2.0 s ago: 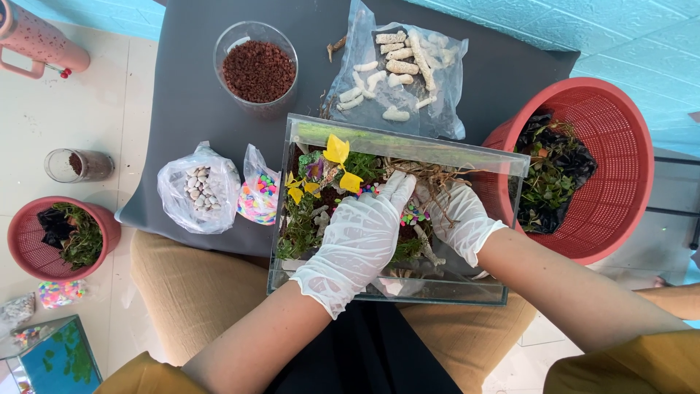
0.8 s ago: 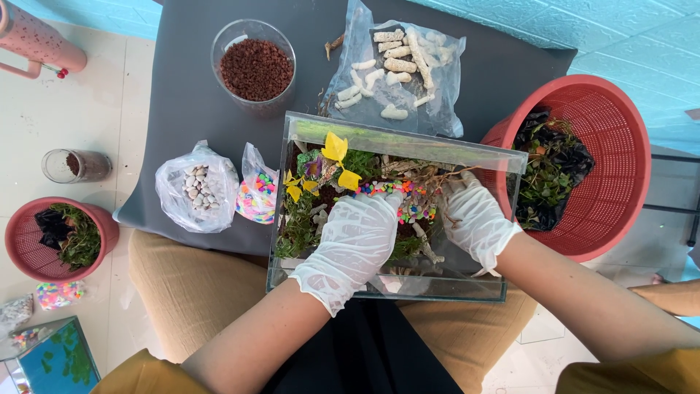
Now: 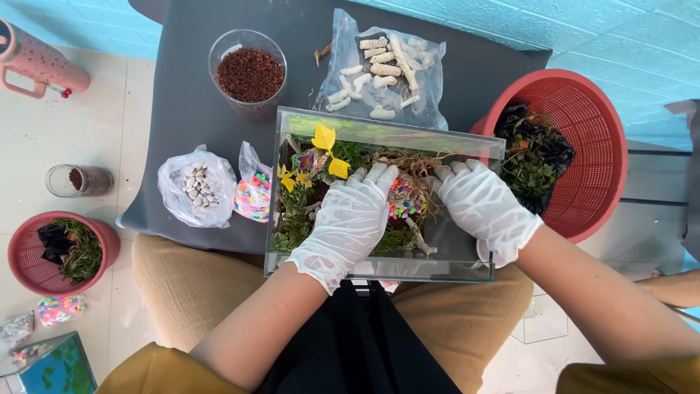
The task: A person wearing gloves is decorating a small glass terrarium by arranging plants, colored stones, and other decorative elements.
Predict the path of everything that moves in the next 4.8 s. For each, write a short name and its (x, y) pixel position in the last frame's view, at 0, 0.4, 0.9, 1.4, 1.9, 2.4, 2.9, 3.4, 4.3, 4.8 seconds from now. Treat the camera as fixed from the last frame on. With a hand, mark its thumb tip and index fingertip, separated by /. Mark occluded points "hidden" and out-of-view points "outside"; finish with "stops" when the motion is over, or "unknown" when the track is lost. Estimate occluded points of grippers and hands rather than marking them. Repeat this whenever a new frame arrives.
tangled brown root branch: (416, 167) (417, 168) (416, 168) (413, 171) (410, 181) (401, 190) (374, 208) (426, 197) (429, 177) (449, 183)
left hand: (384, 207)/(394, 168) (382, 210)/(393, 171) (379, 212)/(395, 168) (378, 214)/(392, 172) (373, 208)/(381, 182) (381, 204)/(374, 192) (344, 215)/(356, 192) (360, 224)/(359, 204) (424, 194)/(403, 183) (410, 217)/(401, 210)
right hand: (445, 191)/(446, 184) (433, 197)/(434, 184) (421, 201)/(425, 189) (421, 199)/(435, 195) (424, 199)/(422, 193) (432, 195)/(439, 194) (404, 189)/(412, 189) (430, 183)/(442, 181) (464, 197)/(444, 164) (472, 185)/(472, 173)

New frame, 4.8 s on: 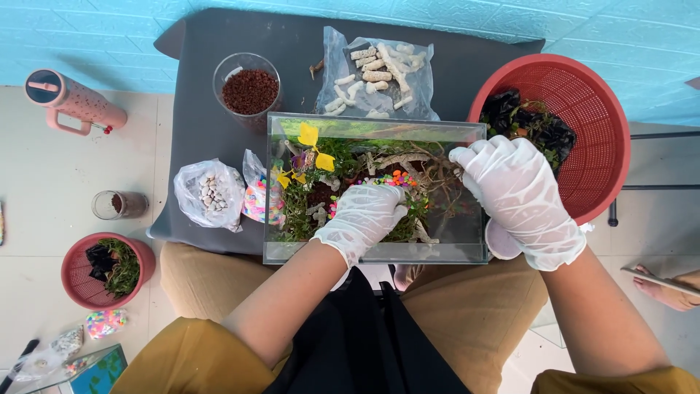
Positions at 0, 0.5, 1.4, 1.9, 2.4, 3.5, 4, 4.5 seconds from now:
left hand: (406, 208)/(397, 203) (406, 211)/(394, 209) (400, 212)/(384, 206) (398, 212)/(381, 210) (398, 211)/(383, 206) (405, 199)/(388, 205) (324, 190)/(290, 146) (340, 191)/(304, 142)
right hand: (462, 172)/(459, 160) (466, 177)/(460, 164) (465, 151)/(485, 140) (474, 157)/(483, 149) (484, 147)/(492, 137) (495, 179)/(490, 156) (484, 181)/(485, 144) (478, 184)/(476, 146)

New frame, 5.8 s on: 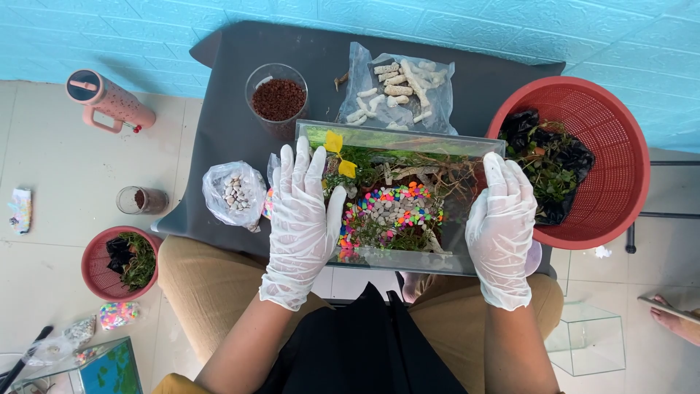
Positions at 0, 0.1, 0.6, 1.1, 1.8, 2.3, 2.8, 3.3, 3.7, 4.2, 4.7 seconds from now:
small brown twig: (340, 80) (340, 80) (340, 80) (340, 80) (329, 77) (393, 47) (385, 216) hidden hidden hidden hidden
left hand: (344, 190)/(322, 146) (343, 189)/(322, 146) (347, 191)/(324, 147) (346, 189)/(325, 145) (350, 192)/(328, 147) (343, 187)/(324, 145) (304, 176)/(272, 141) (316, 169)/(284, 140) (321, 171)/(291, 139) stops
right hand: (488, 189)/(486, 158) (489, 189)/(486, 158) (488, 190)/(483, 158) (488, 102)/(473, 78) (353, 87)/(331, 80) (391, 38)/(384, 13) (389, 217)/(378, 212) (340, 207)/(342, 194) (347, 192)/(352, 180) (350, 183)/(363, 187) (351, 185)/(366, 187)

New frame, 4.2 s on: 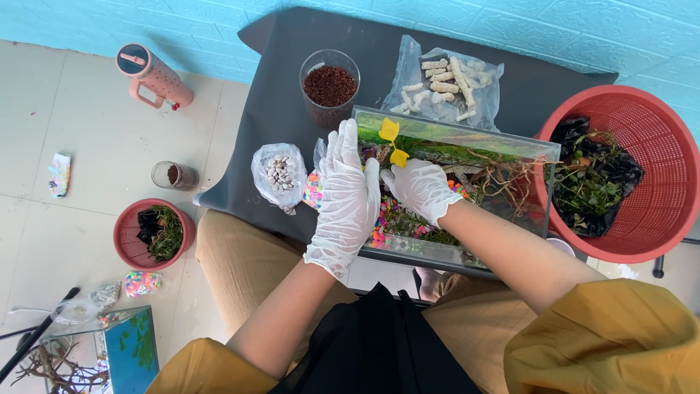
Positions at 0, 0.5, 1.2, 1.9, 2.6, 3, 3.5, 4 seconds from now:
left hand: (374, 159)/(351, 122) (372, 160)/(354, 123) (372, 162)/(355, 122) (371, 163)/(355, 124) (347, 156)/(336, 122) (343, 181)/(350, 154) (344, 181)/(349, 157) (363, 193)/(368, 164)
right hand: (391, 174)/(403, 179) (393, 176)/(405, 179) (386, 173)/(405, 168) (388, 182)/(400, 176) (576, 204)/(542, 194) (561, 214)/(568, 180) (459, 233)/(452, 222) (407, 225)/(418, 212)

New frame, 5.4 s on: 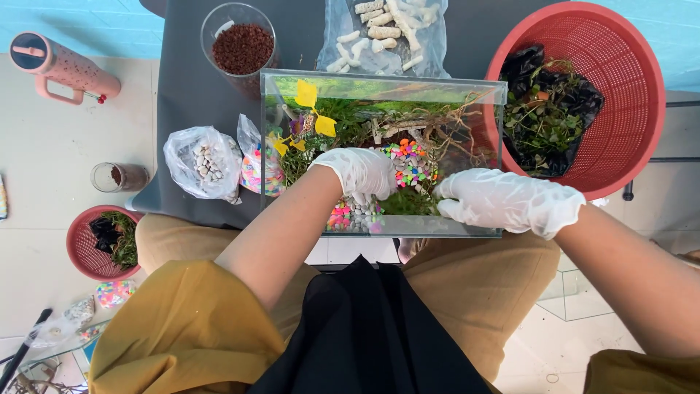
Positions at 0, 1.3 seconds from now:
left hand: (390, 202)/(392, 192) (421, 229)/(429, 226)
right hand: (432, 204)/(435, 204) (425, 231)/(458, 222)

